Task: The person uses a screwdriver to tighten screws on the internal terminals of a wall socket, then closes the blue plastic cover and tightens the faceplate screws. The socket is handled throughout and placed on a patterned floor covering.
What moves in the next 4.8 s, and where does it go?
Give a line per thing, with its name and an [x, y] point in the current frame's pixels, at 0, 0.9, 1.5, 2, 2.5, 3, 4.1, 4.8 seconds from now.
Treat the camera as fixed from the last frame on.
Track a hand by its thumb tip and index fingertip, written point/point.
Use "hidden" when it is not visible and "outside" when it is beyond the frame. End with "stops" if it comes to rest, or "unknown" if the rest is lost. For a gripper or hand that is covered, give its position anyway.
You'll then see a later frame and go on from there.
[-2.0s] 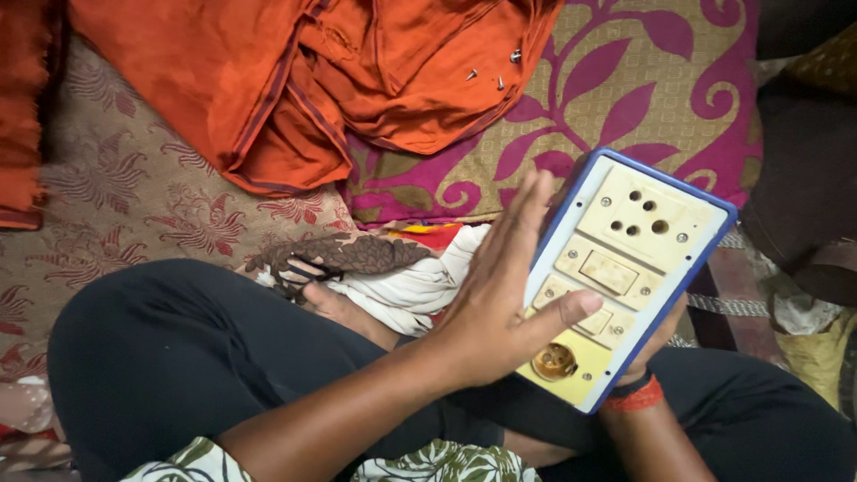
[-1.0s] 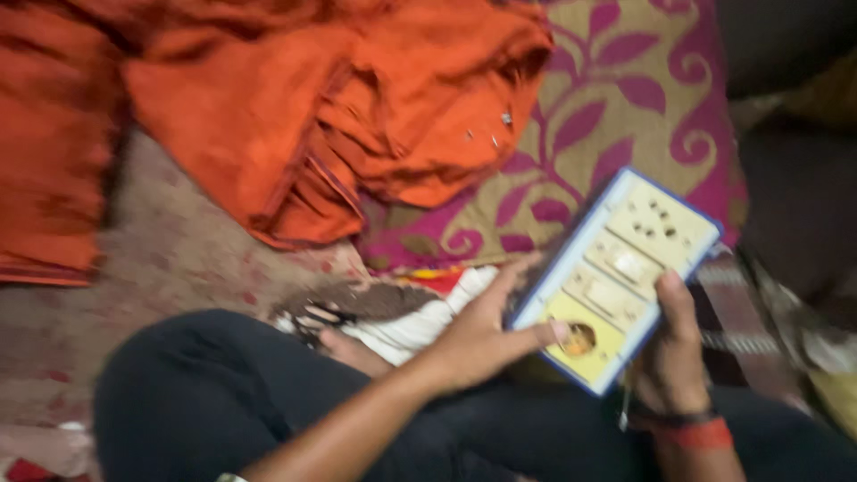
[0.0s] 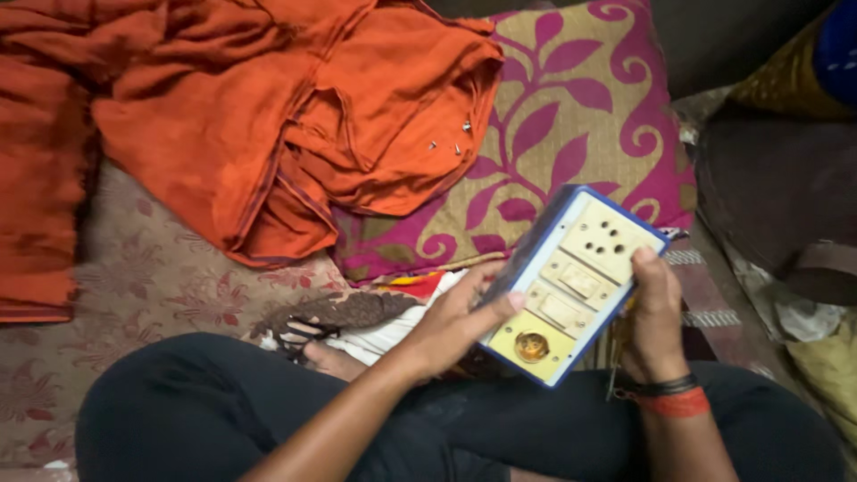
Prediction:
blue and white switchboard box: [573, 285] [509, 279] [506, 233] [517, 226] [512, 226] [500, 288] [507, 307] [558, 99]
yellow tester screwdriver: [617, 341] [586, 326] [607, 339] [626, 351] [594, 341] [590, 348] [590, 280] [634, 203]
left hand: [521, 297]/[517, 267] [484, 265]/[483, 256] [442, 216]/[490, 242] [485, 247]/[504, 238] [512, 260]/[478, 219] [483, 317]/[471, 245] [469, 254]/[475, 242] [505, 71]/[466, 52]
right hand: [642, 247]/[606, 239] [576, 265]/[558, 253] [574, 274]/[583, 272] [601, 259]/[573, 240] [570, 297]/[586, 246] [561, 272]/[554, 251] [580, 232]/[560, 214] [598, 192]/[640, 140]

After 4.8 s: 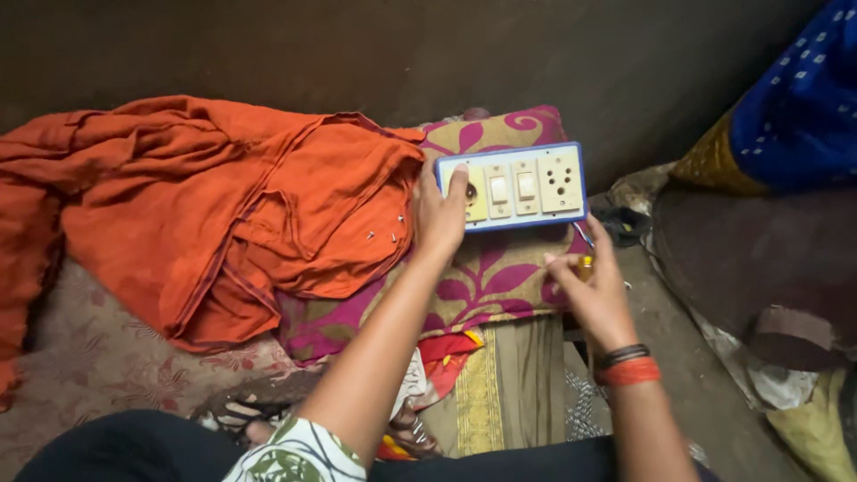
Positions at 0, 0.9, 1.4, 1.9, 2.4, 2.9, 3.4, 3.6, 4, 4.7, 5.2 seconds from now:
blue and white switchboard box: [512, 187] [540, 208] stops
yellow tester screwdriver: [585, 270] [547, 342] [732, 446] [751, 362] [641, 295] [621, 188] [625, 213] [627, 215] [610, 196] [585, 197] [589, 197]
small metal screw: hidden hidden hidden hidden hidden hidden hidden hidden [490, 178] [475, 209] [477, 208]
left hand: [459, 170]/[431, 157] [532, 375]/[521, 367] [680, 481]/[680, 430] [734, 381]/[765, 356] [621, 301]/[636, 294] [424, 198]/[427, 191] [419, 225]/[416, 224] [430, 218]/[425, 215] [478, 160]/[483, 150] [456, 184]/[462, 173] [461, 180]/[467, 171]
right hand: [551, 262]/[583, 217] [554, 303]/[558, 287] [765, 453]/[825, 369] [801, 379]/[785, 336] [651, 283]/[626, 267] [643, 187]/[645, 173] [650, 211]/[644, 200] [656, 209]/[649, 200] [634, 186]/[624, 181] [606, 187]/[601, 179] [610, 186]/[607, 178]

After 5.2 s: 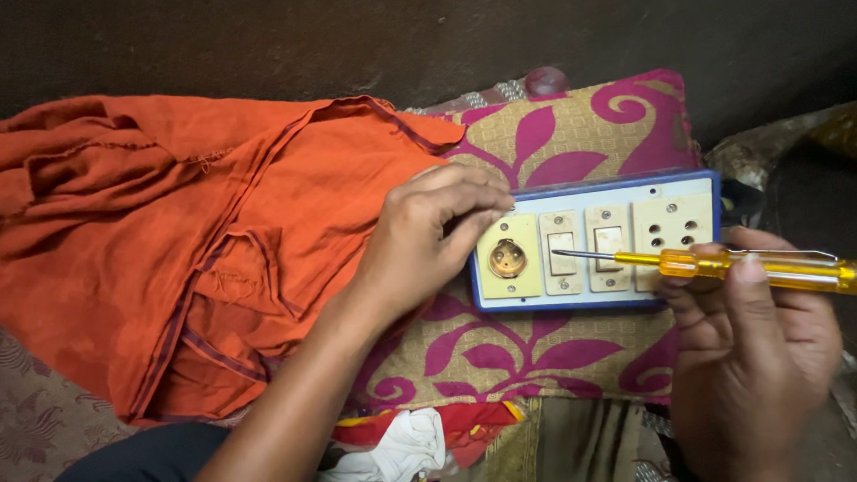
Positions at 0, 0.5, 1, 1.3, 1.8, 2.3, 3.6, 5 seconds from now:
blue and white switchboard box: [596, 242] [596, 242] [596, 242] [596, 242] [607, 243] [609, 237] [616, 233] [616, 236]
yellow tester screwdriver: [707, 265] [699, 262] [720, 251] [723, 244] [455, 128] [427, 141] [454, 180] [460, 174]
small metal screw: [513, 208] [517, 205] [522, 187] [525, 193] [529, 202] stops
left hand: [494, 215]/[505, 203] [505, 210]/[501, 196] [493, 217]/[511, 191] [572, 247]/[584, 193] [490, 154]/[473, 120] [452, 143]/[458, 126] [486, 187]/[478, 162] [502, 185]/[453, 138]
right hand: [754, 262]/[745, 236] [750, 256]/[736, 232] [766, 246]/[749, 227] [740, 248]/[748, 220] [527, 278]/[577, 184] [510, 257]/[539, 189] [512, 260]/[533, 188] [506, 261]/[531, 197]

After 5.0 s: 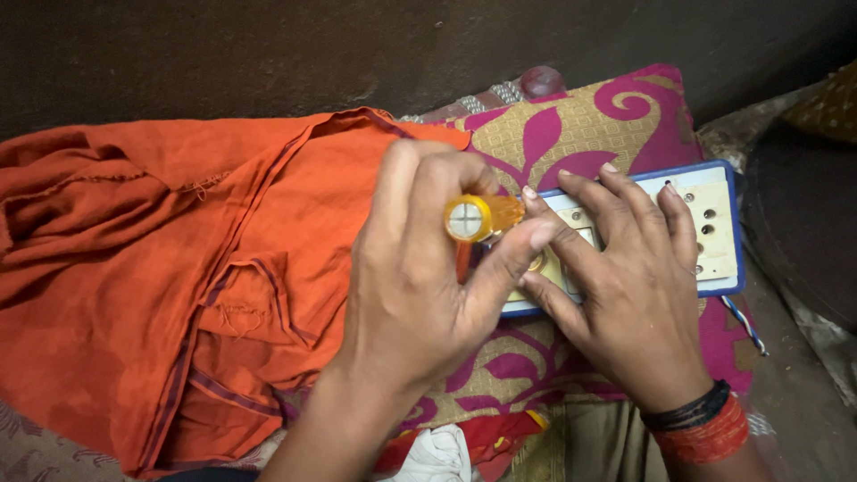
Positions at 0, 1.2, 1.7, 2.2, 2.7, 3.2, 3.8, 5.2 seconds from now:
yellow tester screwdriver: [487, 214] [477, 199] [499, 204] [497, 207] [480, 205] [509, 213] hidden [504, 215]
left hand: [531, 224]/[479, 178] [509, 199]/[473, 164] [522, 214]/[497, 150] [508, 227]/[498, 150] [504, 200]/[496, 163] [507, 221]/[519, 154] [517, 238]/[555, 188] [544, 211]/[511, 181]
right hand: [519, 280]/[540, 213] [517, 282]/[538, 201] [523, 280]/[545, 209] [524, 278]/[543, 206] [515, 280]/[539, 204] [524, 280]/[543, 206] [523, 281]/[551, 205] [523, 276]/[560, 190]

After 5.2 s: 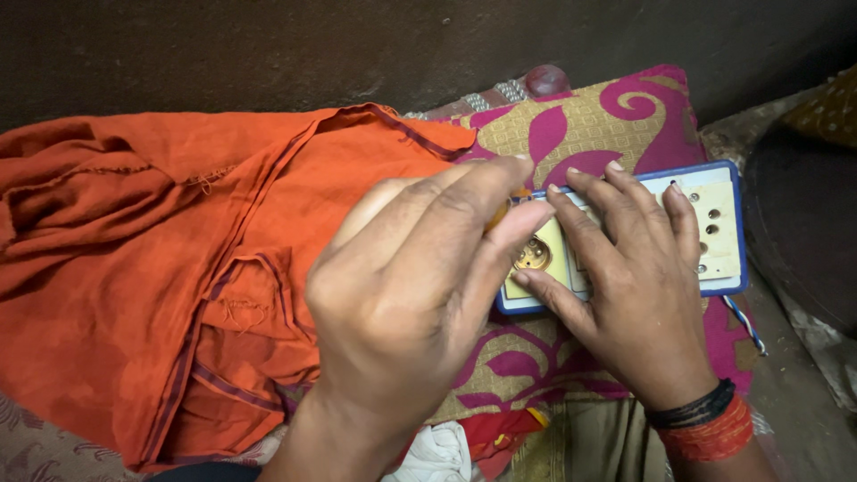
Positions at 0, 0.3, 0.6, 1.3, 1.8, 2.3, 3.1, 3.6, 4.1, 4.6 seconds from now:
blue and white switchboard box: [619, 238] [620, 239] [619, 239] [618, 239] [609, 242] [606, 247] [609, 251] [605, 252] [609, 250] [613, 248]
yellow tester screwdriver: [501, 212] [498, 208] [501, 210] [507, 207] [513, 196] hidden hidden hidden hidden [500, 198]
left hand: [541, 207]/[508, 177] [536, 201]/[501, 177] [541, 205]/[504, 178] [538, 203]/[510, 176] [502, 203]/[517, 132] [524, 218]/[547, 156] [535, 232]/[542, 181] [518, 246]/[547, 210] [550, 223]/[533, 180] [519, 201]/[509, 150]

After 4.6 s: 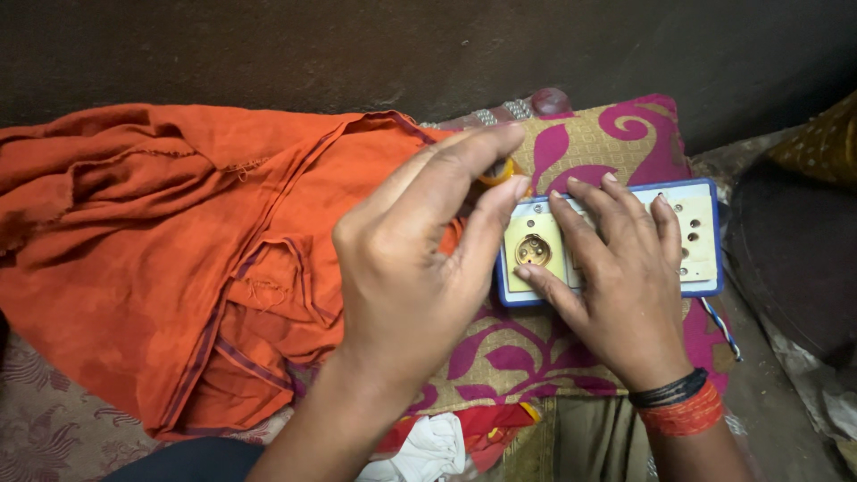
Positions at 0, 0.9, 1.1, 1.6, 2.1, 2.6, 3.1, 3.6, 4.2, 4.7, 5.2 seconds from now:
yellow tester screwdriver: [501, 174] [509, 196] hidden hidden hidden hidden hidden [498, 196] hidden hidden [498, 211]
left hand: [517, 178]/[509, 133] [529, 202]/[518, 159] [546, 218]/[526, 179] [515, 227]/[531, 182] [519, 223]/[528, 185] [524, 208]/[516, 172] [513, 218]/[515, 182] [516, 204]/[502, 174] [518, 207]/[509, 181] [535, 226]/[526, 195] [515, 220]/[504, 193]
right hand: [523, 272]/[555, 197] [522, 275]/[552, 205] [530, 275]/[556, 211] [536, 275]/[549, 213] [535, 279]/[549, 214] [526, 281]/[549, 210] [534, 280]/[544, 209] [526, 283]/[544, 207] [524, 281]/[544, 210] [530, 277]/[547, 222] [534, 280]/[547, 211]

